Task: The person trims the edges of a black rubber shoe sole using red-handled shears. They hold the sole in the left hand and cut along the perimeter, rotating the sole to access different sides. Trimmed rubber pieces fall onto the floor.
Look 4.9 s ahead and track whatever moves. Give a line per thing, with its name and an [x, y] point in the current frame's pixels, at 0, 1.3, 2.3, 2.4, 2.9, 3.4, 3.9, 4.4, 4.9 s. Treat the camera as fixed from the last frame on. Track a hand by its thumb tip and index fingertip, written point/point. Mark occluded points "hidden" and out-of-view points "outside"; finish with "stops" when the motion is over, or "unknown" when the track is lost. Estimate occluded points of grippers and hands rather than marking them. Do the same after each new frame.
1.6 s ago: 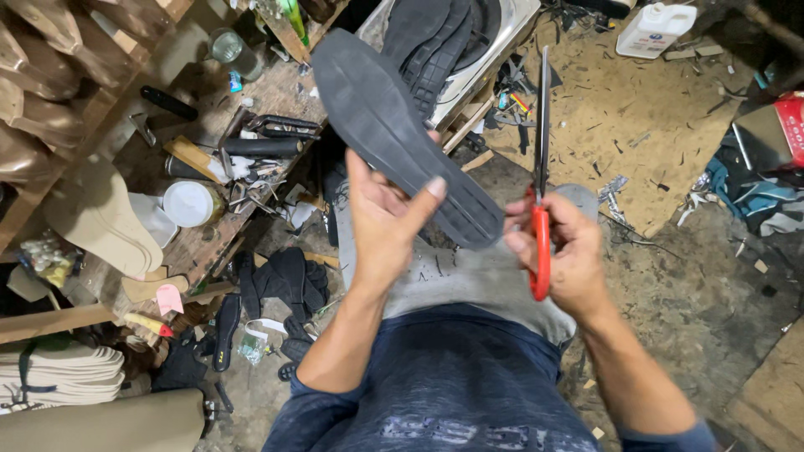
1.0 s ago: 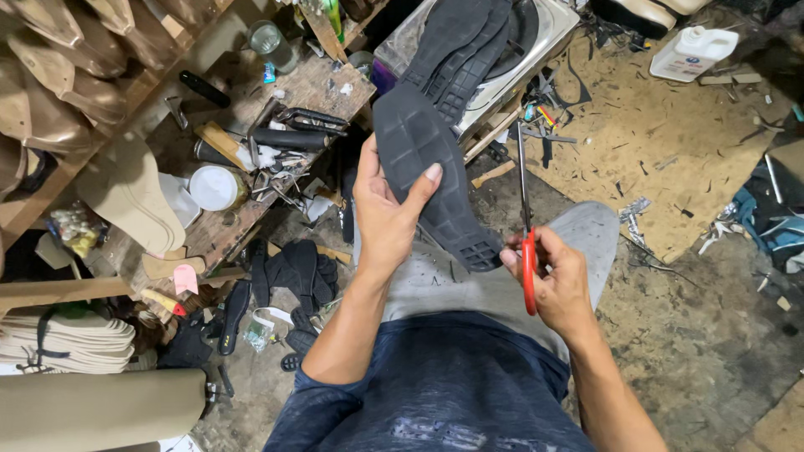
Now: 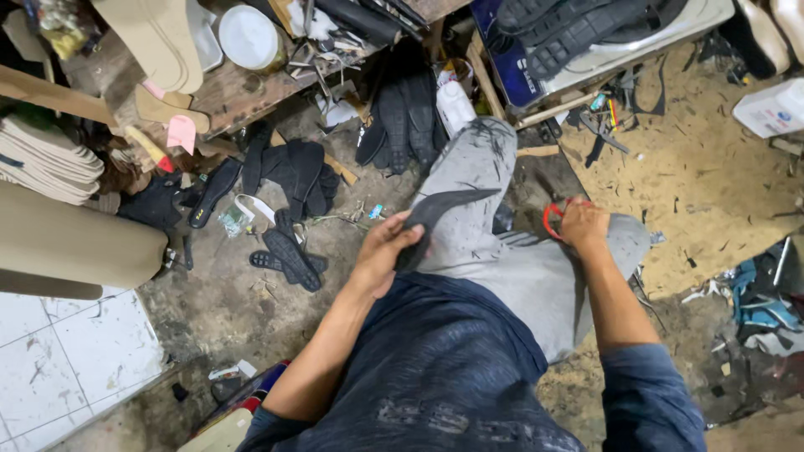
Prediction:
red-handled shears: [554, 218] [655, 250] [583, 242] [573, 238] [564, 245] [571, 249] [556, 243] [513, 276] [505, 292]
black rubber shoe sole: [534, 10] [534, 10] [536, 105] [523, 88] [496, 62] [488, 90] [448, 120] [438, 132] [410, 108]
left hand: [418, 232]/[419, 213] [457, 126]/[445, 97] [543, 149]/[550, 72] [535, 122]/[541, 70] [518, 109]/[516, 42] [507, 114]/[505, 62] [462, 142]/[454, 92] [448, 173]/[439, 123] [418, 176]/[400, 103]
right hand: [561, 198]/[567, 194] [630, 233]/[637, 238] [552, 256]/[557, 265] [545, 257]/[557, 266] [547, 263]/[541, 261] [554, 263]/[542, 258] [544, 263]/[526, 255] [499, 298]/[494, 286] [483, 322]/[497, 296]

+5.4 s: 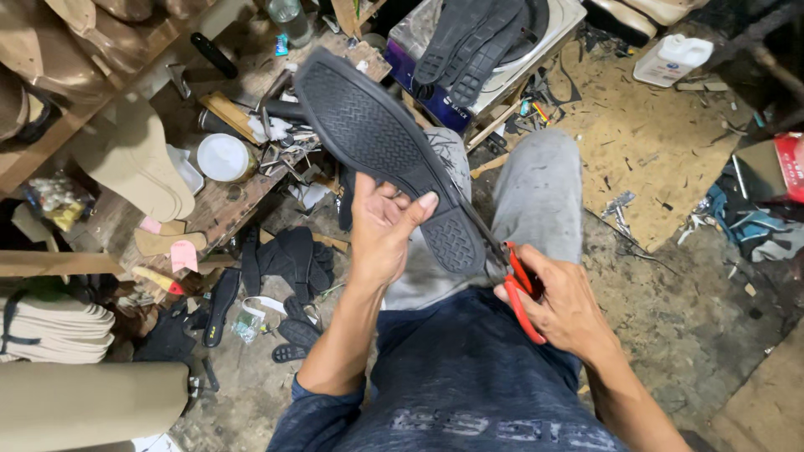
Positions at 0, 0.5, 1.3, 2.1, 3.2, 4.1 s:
red-handled shears: [501, 257] [512, 235] [499, 211] [497, 207] [508, 214] [502, 198]
black rubber shoe sole: [387, 153] [409, 140] [432, 155] [433, 156] [440, 158] [447, 169]
left hand: [430, 200]/[392, 144] [447, 183]/[409, 126] [454, 182]/[428, 139] [442, 164]/[417, 127] [428, 167]/[412, 131] [438, 165]/[420, 126]
right hand: [499, 288]/[519, 267] [511, 265]/[519, 249] [503, 234]/[511, 226] [495, 232]/[513, 220] [497, 236]/[513, 227] [495, 224]/[511, 204]

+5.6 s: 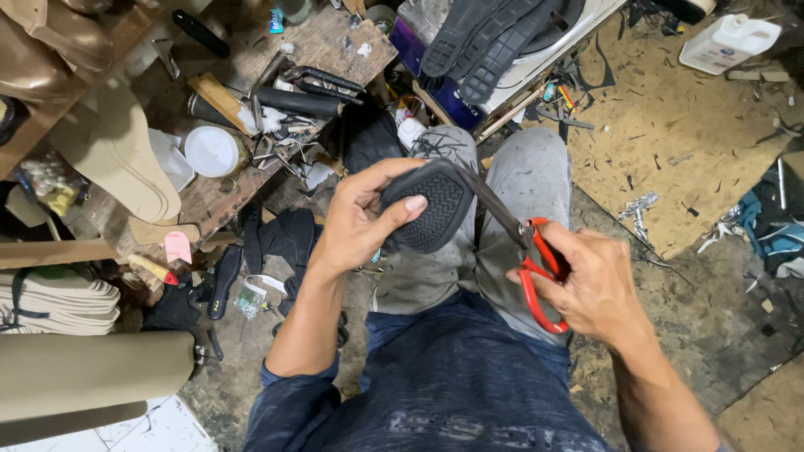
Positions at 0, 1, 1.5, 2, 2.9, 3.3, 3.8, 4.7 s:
red-handled shears: [523, 236] [526, 241] [517, 232] [517, 233] [517, 235] [520, 231] [539, 220] [485, 213]
black rubber shoe sole: [430, 207] [426, 217] [429, 197] [429, 200] [421, 215] [415, 215] [413, 139] [390, 142]
left hand: [422, 202]/[429, 167] [419, 215]/[430, 184] [419, 193]/[423, 163] [418, 201]/[423, 169] [415, 212]/[427, 182] [407, 218]/[416, 194] [423, 192]/[419, 141] [423, 176]/[401, 142]
right hand: [513, 276]/[540, 253] [524, 283]/[547, 255] [502, 268]/[524, 235] [509, 273]/[531, 245] [518, 275]/[541, 242] [526, 266]/[551, 237] [525, 244]/[525, 237] [463, 249]/[498, 206]

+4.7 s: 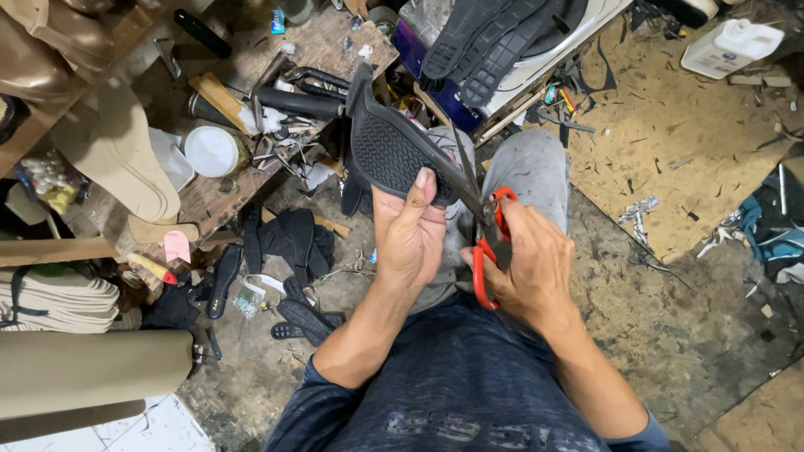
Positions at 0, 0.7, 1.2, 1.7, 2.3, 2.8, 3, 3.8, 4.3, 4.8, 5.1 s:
red-handled shears: [484, 216] [481, 221] [484, 223] [479, 235] [488, 232] [482, 246] [484, 242] [487, 240] [483, 231] [489, 231] [487, 218]
black rubber shoe sole: [389, 144] [377, 120] [390, 120] [377, 112] [401, 113] [378, 132] [396, 155] [420, 173] [428, 193] [432, 203] [442, 214]
left hand: [422, 179]/[400, 144] [427, 184]/[387, 128] [430, 195]/[396, 134] [414, 180]/[383, 131] [429, 199]/[404, 138] [398, 165]/[372, 125] [412, 175]/[383, 128] [420, 178]/[417, 154] [430, 186]/[417, 147] [436, 197]/[429, 160] [448, 207]/[439, 163]
right hand: [461, 252]/[497, 209] [467, 259]/[504, 239] [471, 261]/[500, 238] [469, 269]/[495, 251] [477, 263]/[504, 253] [481, 279]/[485, 260] [480, 273]/[494, 260] [481, 269]/[498, 262] [491, 261]/[504, 253] [487, 258]/[507, 245] [491, 249]/[509, 233]

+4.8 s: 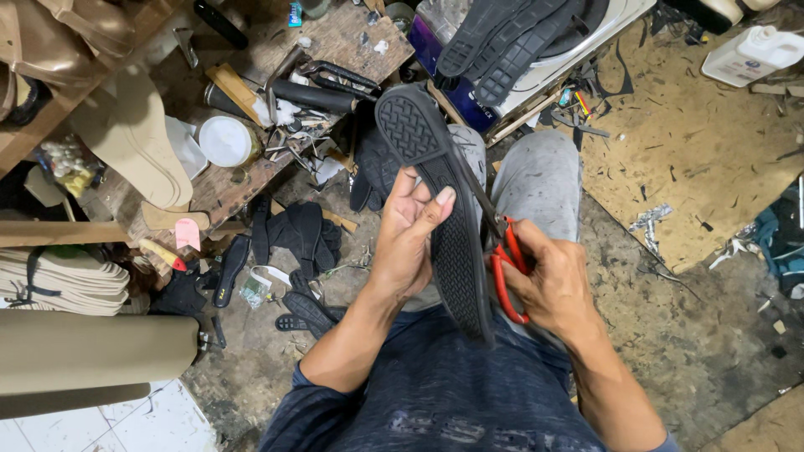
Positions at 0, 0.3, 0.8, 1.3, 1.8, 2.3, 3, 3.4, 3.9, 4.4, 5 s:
red-handled shears: [498, 231] [496, 218] [517, 246] [491, 231] [496, 227] [498, 217] [510, 236] [509, 236] [502, 233] [533, 217] [477, 228]
black rubber shoe sole: [442, 201] [451, 212] [448, 212] [429, 223] [435, 213] [443, 220] [409, 192] [413, 194] [417, 200] [338, 118] [328, 158]
left hand: [446, 194]/[441, 157] [457, 205]/[451, 161] [420, 174]/[412, 145] [418, 181]/[402, 145] [419, 183]/[407, 155] [433, 197]/[428, 161] [408, 197]/[415, 154] [401, 204]/[417, 164] [395, 204]/[419, 171] [300, 137]/[255, 113] [383, 179]/[346, 134]
right hand: [495, 258]/[515, 246] [499, 250]/[518, 234] [496, 293]/[495, 269] [478, 270]/[513, 243] [481, 262]/[521, 240] [479, 256]/[519, 233] [506, 276]/[532, 243] [501, 271]/[535, 245] [497, 273]/[528, 241] [520, 250]/[551, 239] [462, 269]/[495, 226]

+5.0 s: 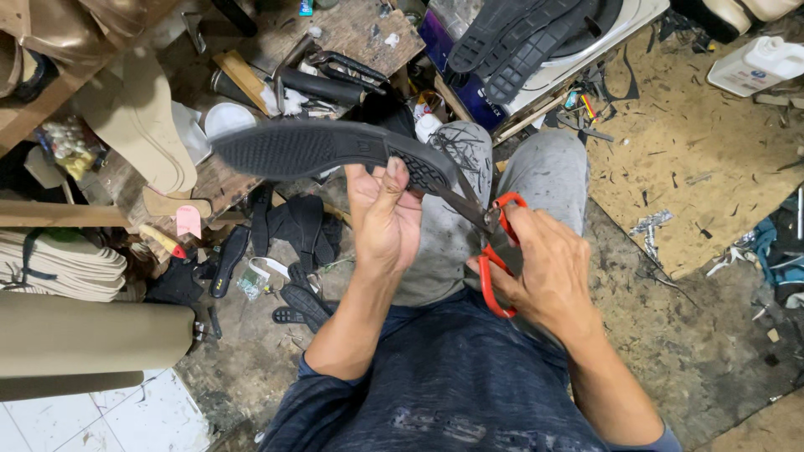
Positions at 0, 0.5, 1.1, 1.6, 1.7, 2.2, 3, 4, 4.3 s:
red-handled shears: [486, 223] [493, 213] [494, 231] [494, 229] [501, 226] [509, 221] [487, 249] [538, 268] [542, 291]
black rubber shoe sole: [339, 147] [351, 134] [343, 104] [358, 108] [374, 122] [349, 150] [380, 162] [393, 274] [383, 294]
left hand: [395, 171]/[358, 124] [412, 175]/[374, 126] [408, 168]/[377, 107] [404, 170]/[381, 114] [392, 156]/[383, 122] [356, 129]/[366, 90] [326, 124]/[389, 83] [454, 250]/[353, 195] [445, 284]/[365, 204]
right hand: [469, 264]/[505, 222] [473, 256]/[515, 218] [485, 265]/[519, 245] [486, 260]/[510, 244] [488, 259]/[512, 248] [501, 248]/[510, 244] [480, 280]/[499, 265] [509, 300]/[566, 276] [520, 328]/[577, 300]

